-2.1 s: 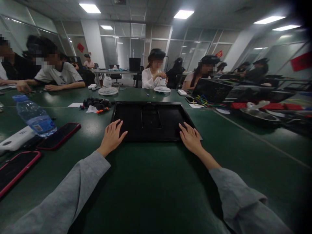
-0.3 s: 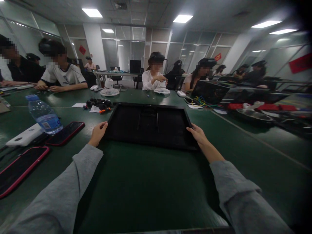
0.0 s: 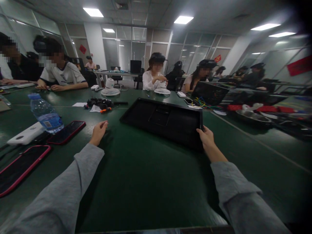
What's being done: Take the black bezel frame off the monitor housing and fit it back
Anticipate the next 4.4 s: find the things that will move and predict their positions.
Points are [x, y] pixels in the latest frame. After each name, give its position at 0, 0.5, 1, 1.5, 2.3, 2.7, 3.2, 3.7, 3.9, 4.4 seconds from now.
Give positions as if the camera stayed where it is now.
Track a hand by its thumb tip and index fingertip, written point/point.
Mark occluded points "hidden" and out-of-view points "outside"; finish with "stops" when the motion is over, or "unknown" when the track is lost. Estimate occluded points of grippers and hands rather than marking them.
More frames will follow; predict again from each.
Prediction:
black rectangular bezel frame: [163, 120] [191, 121] [225, 121] [203, 104] [164, 110] [161, 110] [150, 122] [150, 124] stops
black monitor housing shell: [162, 122] [191, 123] [223, 124] stops
left hand: [108, 122]/[108, 122] [109, 122]/[109, 123] [110, 122]/[111, 123] [110, 123]/[110, 123] [118, 127]/[113, 118] [117, 126]/[113, 120] [111, 124]/[111, 128] [114, 127]/[113, 126] stops

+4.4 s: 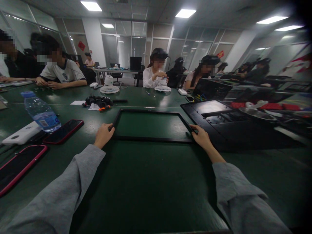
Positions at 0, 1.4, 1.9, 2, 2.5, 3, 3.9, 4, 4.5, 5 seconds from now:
black rectangular bezel frame: [151, 125] [156, 108] [162, 106] [161, 107] [156, 117] [156, 119] stops
black monitor housing shell: [227, 123] [212, 121] [159, 121] [156, 122] stops
left hand: [113, 127]/[113, 125] [125, 129]/[120, 127] [124, 128]/[119, 126] [124, 129]/[119, 126] [127, 135]/[122, 131] [128, 138]/[123, 133] [128, 138]/[124, 134] [129, 139]/[124, 134] [129, 140]/[124, 135] [117, 126]/[114, 122]
right hand: [193, 133]/[189, 125] [210, 140]/[236, 142] [197, 131]/[198, 124] [205, 125]/[205, 122] [199, 127]/[200, 122] [199, 130]/[199, 124] stops

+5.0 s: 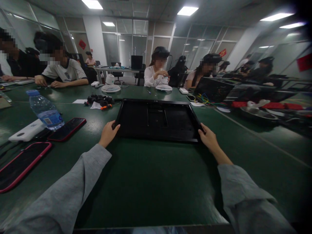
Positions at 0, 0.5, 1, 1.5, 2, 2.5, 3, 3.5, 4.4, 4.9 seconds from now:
left hand: [120, 125]/[117, 121] [120, 125]/[118, 122] [115, 124]/[111, 121] [126, 127]/[122, 117] [124, 127]/[123, 119] [124, 127]/[122, 119] [124, 127]/[123, 118] [124, 127]/[123, 119] [141, 134]/[140, 126] [142, 133]/[141, 127]
right hand: [199, 130]/[201, 123] [199, 129]/[201, 123] [195, 128]/[195, 122] [184, 128]/[186, 119] [189, 128]/[187, 120] [189, 131]/[183, 119] [180, 131]/[175, 122] [174, 133]/[170, 128] stops

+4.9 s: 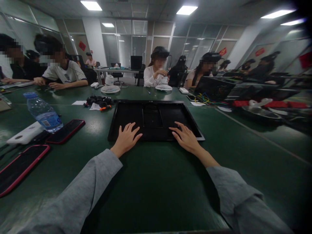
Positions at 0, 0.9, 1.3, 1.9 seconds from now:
left hand: [141, 135]/[140, 128] [137, 131]/[136, 127] [112, 122]/[108, 118] [114, 123]/[113, 121]
right hand: [173, 133]/[170, 128] [181, 128]/[176, 125] [202, 126]/[199, 124] [195, 127]/[197, 125]

